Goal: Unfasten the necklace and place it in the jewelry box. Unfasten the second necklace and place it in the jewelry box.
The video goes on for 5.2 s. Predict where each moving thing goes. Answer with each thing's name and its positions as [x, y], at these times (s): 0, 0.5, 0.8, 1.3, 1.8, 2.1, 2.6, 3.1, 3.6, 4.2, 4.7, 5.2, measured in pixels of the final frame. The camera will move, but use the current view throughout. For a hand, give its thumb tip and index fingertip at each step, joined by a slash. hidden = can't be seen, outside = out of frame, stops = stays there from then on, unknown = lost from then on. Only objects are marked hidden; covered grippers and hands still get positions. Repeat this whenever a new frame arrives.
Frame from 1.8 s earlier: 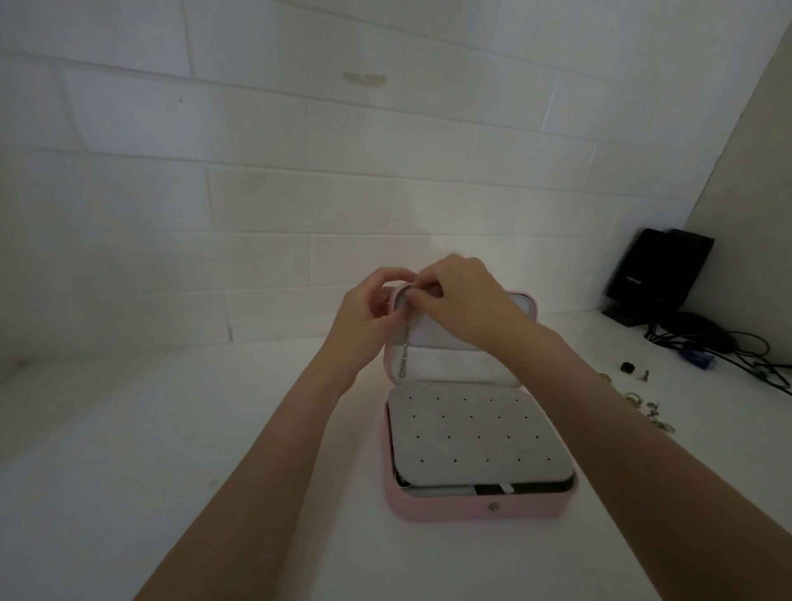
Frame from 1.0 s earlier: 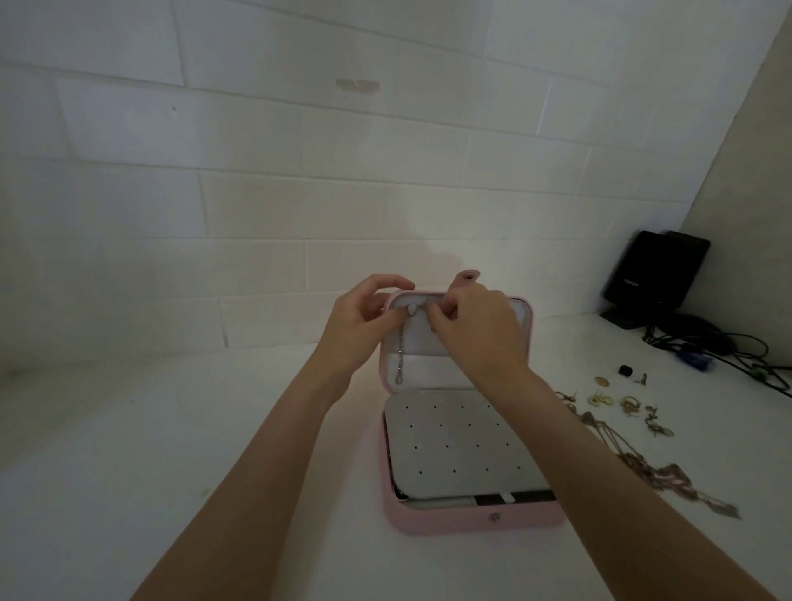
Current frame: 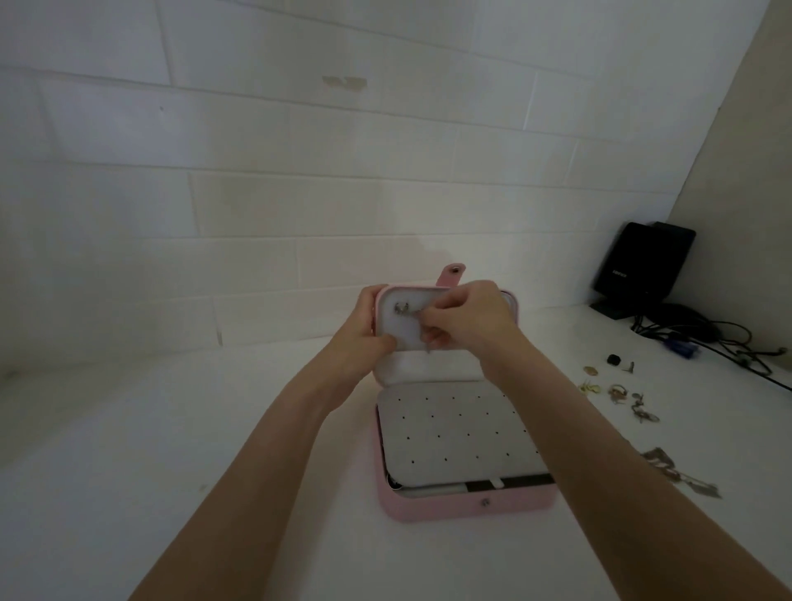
pink jewelry box: [458, 409] [458, 410] [457, 410] [409, 357] [397, 342] [408, 338] [402, 330] stops
silver chain necklace: [412, 313] [408, 323] [403, 323] [369, 285] [354, 273] [358, 276] [367, 281] stops
tangled chain necklace with charms: [666, 467] [666, 467] [666, 467] [666, 467] [666, 467] [666, 467] [645, 458] [638, 453] [635, 453] [660, 455] [638, 447] [644, 459]
left hand: [390, 345]/[403, 294] [407, 341]/[405, 289] [388, 339]/[401, 297] [356, 304]/[365, 272] [335, 283]/[322, 247] [369, 291]/[371, 257] [595, 414]/[606, 402] [583, 428]/[586, 431] [592, 422]/[609, 416] [593, 375]/[614, 387] [570, 346]/[590, 362] [601, 343]/[613, 345]
right hand: [427, 323]/[425, 323] [419, 324]/[413, 324] [408, 333]/[407, 332] [387, 317]/[369, 302] [377, 307]/[351, 293] [420, 293]/[392, 289] [612, 418]/[617, 424] [630, 439]/[617, 437] [611, 436]/[619, 439] [671, 359]/[658, 361] [618, 395]/[605, 398] [644, 348]/[631, 347]

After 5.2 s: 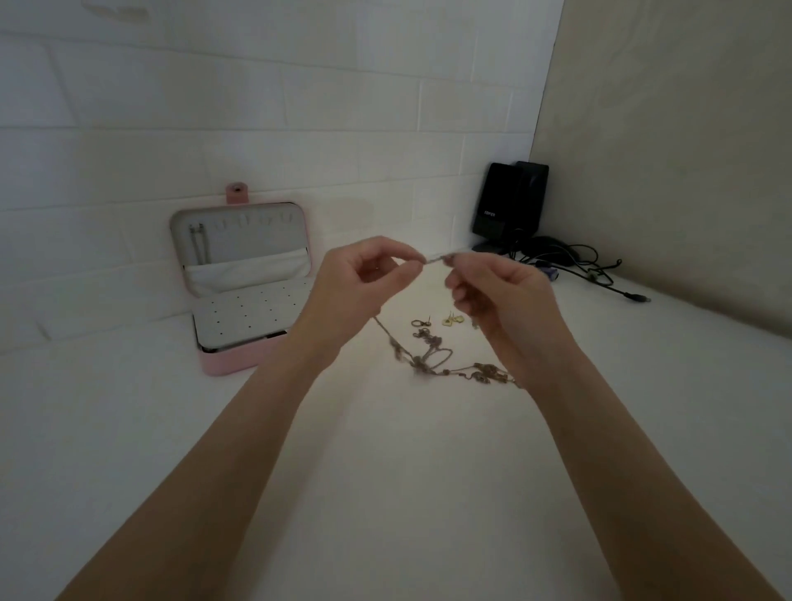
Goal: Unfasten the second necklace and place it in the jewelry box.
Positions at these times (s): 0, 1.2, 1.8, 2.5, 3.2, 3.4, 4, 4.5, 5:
tangled chain necklace with charms: [427, 358] [406, 355] [396, 363] [401, 367] [415, 365] [408, 363] [415, 361] [427, 368] [425, 376]
left hand: [417, 266]/[424, 265] [389, 305]/[392, 323] [409, 285]/[416, 306] [433, 314]/[441, 313] [428, 289]/[437, 288] [431, 290]/[438, 285] [440, 287]/[437, 290] [431, 300]/[429, 306] [440, 328]/[435, 327]
right hand: [453, 264]/[441, 265] [494, 296]/[485, 297] [419, 299]/[430, 326] [432, 299]/[412, 321] [447, 293]/[437, 292] [442, 292]/[432, 291] [441, 290]/[435, 283] [434, 313]/[424, 300] [434, 333]/[426, 329]

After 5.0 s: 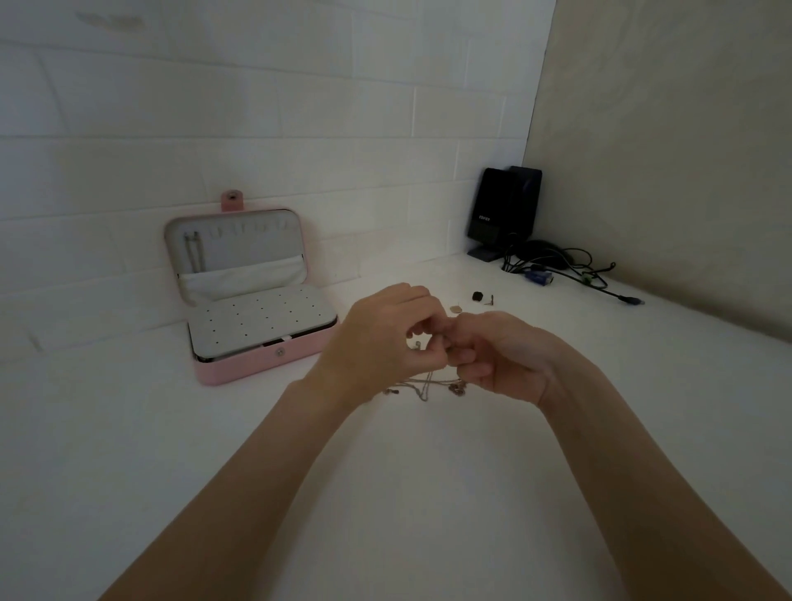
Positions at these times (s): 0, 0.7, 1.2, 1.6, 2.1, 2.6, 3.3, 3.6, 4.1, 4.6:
tangled chain necklace with charms: [423, 383] [416, 367] [412, 363] [419, 363] [422, 379] [418, 371] [426, 376] [406, 370] [415, 374] [419, 375]
left hand: [438, 334]/[433, 333] [425, 309]/[424, 309] [419, 311]/[419, 312] [428, 314]/[428, 315] [426, 340]/[426, 338] [429, 327]/[428, 327] [435, 324]/[430, 325] [428, 315]/[423, 319] [419, 326]/[427, 338] [418, 320]/[417, 323]
right hand: [431, 339]/[423, 336] [424, 306]/[424, 305] [430, 313]/[430, 311] [427, 312]/[430, 287] [426, 342]/[428, 315] [426, 324]/[432, 295] [427, 321]/[431, 295] [424, 320]/[429, 284] [425, 334]/[428, 300] [425, 317]/[433, 288]

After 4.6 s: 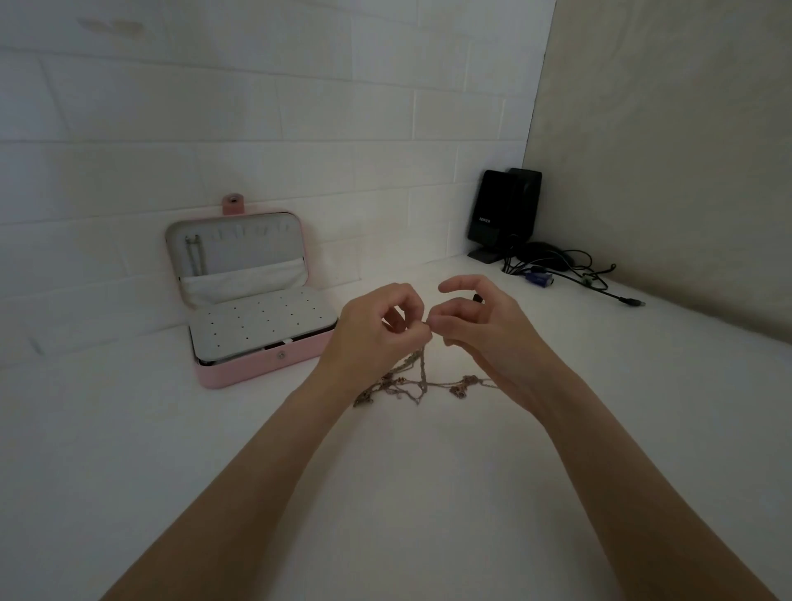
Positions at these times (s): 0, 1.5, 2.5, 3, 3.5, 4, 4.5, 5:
tangled chain necklace with charms: [421, 378] [428, 381] [431, 369] [428, 376] [425, 375] [424, 374] [413, 362] [419, 369]
left hand: [420, 323]/[418, 326] [440, 331]/[430, 335] [433, 319]/[441, 316] [431, 329]/[431, 330] [428, 328]/[427, 335] [427, 325]/[425, 331] [416, 311]/[418, 314] [422, 327]/[423, 326]

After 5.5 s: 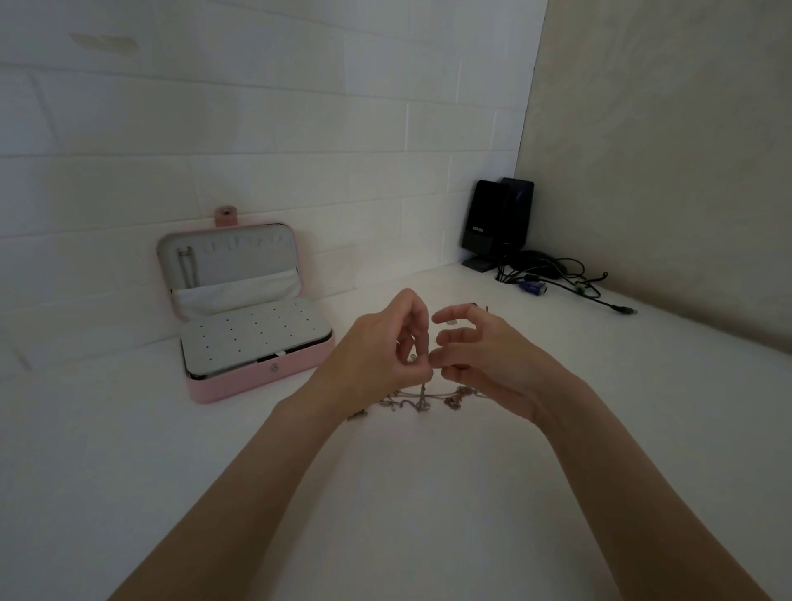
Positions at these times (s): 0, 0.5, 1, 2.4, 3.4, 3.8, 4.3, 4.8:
tangled chain necklace with charms: [422, 395] [423, 387] [423, 386] [425, 391] [422, 387] [421, 386] [408, 381] [416, 391]
left hand: [426, 358]/[424, 333] [419, 335]/[410, 319] [423, 333]/[414, 324] [437, 346]/[431, 325] [432, 332]/[430, 335] [430, 336]/[426, 340] [413, 328]/[412, 330] [421, 347]/[415, 347]
right hand: [426, 366]/[422, 322] [431, 352]/[431, 314] [424, 346]/[427, 305] [431, 351]/[431, 316] [427, 327]/[442, 297] [430, 331]/[443, 301] [432, 319]/[427, 320] [421, 350]/[425, 359]

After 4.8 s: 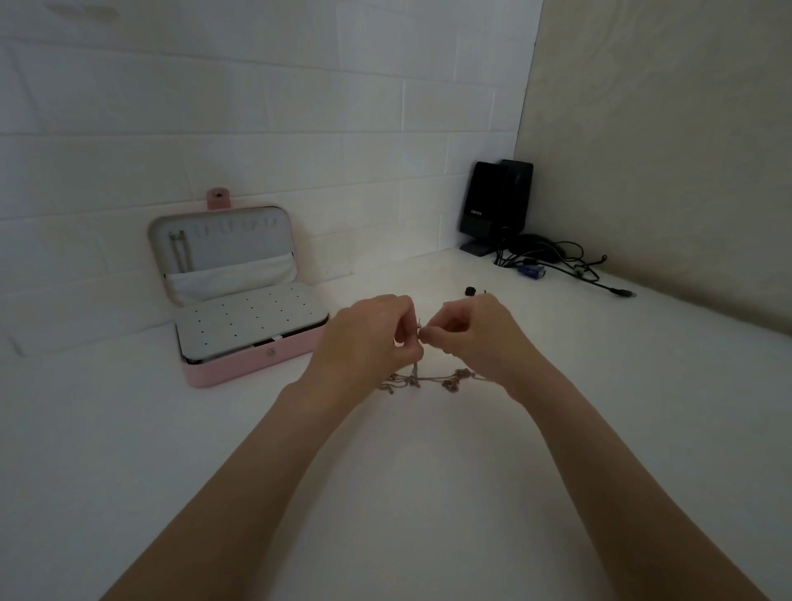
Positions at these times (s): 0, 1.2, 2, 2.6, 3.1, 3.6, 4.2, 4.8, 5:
tangled chain necklace with charms: [415, 374] [401, 355] [411, 360] [405, 356] [416, 365] [406, 363] [421, 379] [415, 367] [418, 367]
left hand: [419, 330]/[413, 331] [397, 286]/[394, 289] [403, 290]/[400, 285] [389, 296]/[394, 293] [424, 317]/[426, 323] [418, 317]/[418, 323] [429, 350]/[426, 351] [421, 317]/[415, 322] [420, 318]/[416, 321]
right hand: [419, 333]/[423, 343] [428, 317]/[428, 333] [433, 307]/[429, 318] [427, 309]/[433, 313] [434, 302]/[435, 297] [423, 326]/[418, 330] [426, 341]/[438, 358] [427, 334]/[439, 339] [435, 321]/[439, 330]

